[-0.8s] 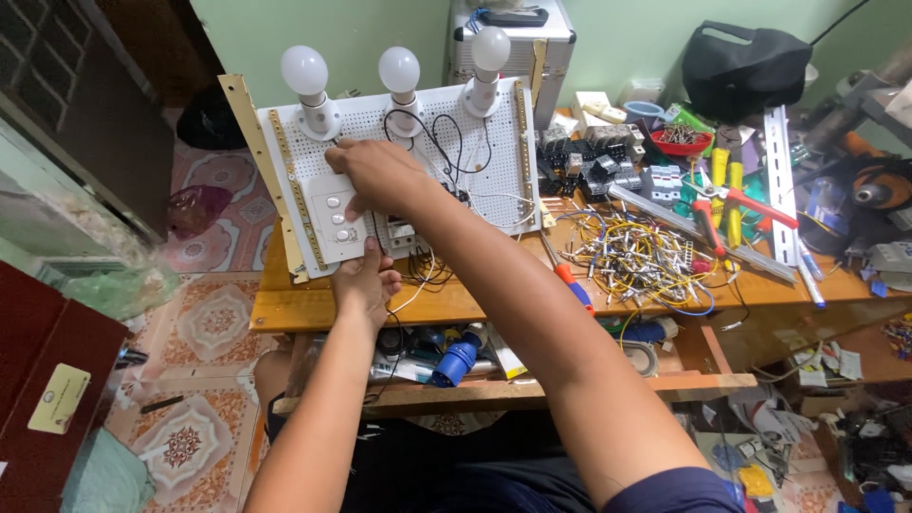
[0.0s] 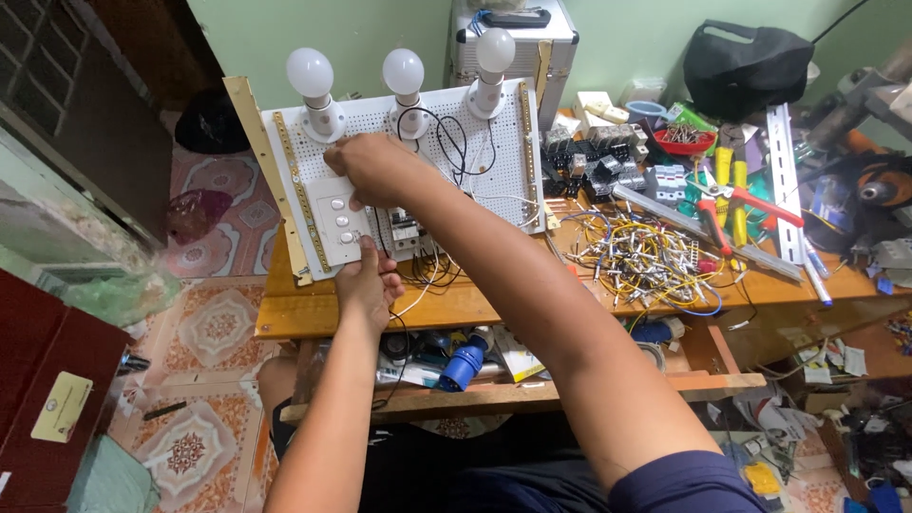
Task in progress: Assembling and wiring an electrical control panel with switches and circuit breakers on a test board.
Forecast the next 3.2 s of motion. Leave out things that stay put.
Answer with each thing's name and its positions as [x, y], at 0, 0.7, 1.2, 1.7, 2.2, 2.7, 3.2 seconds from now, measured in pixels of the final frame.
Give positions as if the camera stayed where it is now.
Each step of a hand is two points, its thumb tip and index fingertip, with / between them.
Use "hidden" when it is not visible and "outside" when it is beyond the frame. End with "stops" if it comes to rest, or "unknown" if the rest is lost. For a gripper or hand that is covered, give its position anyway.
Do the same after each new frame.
left hand: [362, 238]/[386, 257] [365, 235]/[388, 254] [340, 249]/[338, 261] [305, 176]/[304, 169] [316, 174]/[315, 177] [320, 184]/[318, 173] [358, 271]/[343, 182]
right hand: [356, 206]/[346, 178] [343, 181]/[346, 174] [348, 181]/[352, 178] [347, 178]/[353, 179] [349, 179]/[356, 179] [347, 175]/[351, 180] [406, 258]/[398, 238]

